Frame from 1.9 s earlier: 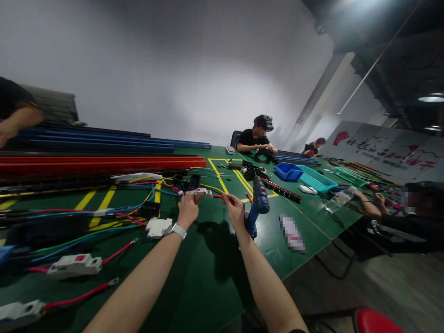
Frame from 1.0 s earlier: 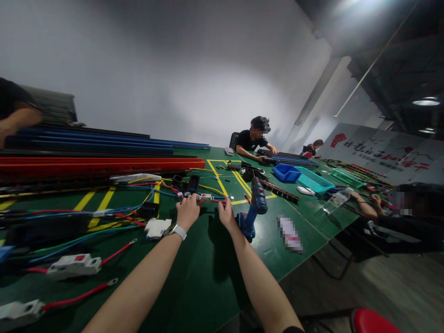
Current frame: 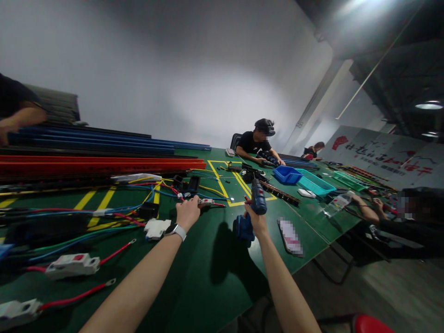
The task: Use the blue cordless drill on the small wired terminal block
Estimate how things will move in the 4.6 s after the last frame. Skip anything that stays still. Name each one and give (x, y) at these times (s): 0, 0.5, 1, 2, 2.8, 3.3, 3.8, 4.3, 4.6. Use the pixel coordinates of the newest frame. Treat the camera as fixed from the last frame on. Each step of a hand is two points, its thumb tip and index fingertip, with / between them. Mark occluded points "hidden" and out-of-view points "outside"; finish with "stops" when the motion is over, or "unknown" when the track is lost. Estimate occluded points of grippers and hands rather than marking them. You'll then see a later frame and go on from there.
blue cordless drill: (252, 213) (246, 246) (240, 242) (239, 242) (238, 238) stops
right hand: (246, 206)/(246, 203) (236, 229)/(235, 231) (230, 228)/(232, 229) stops

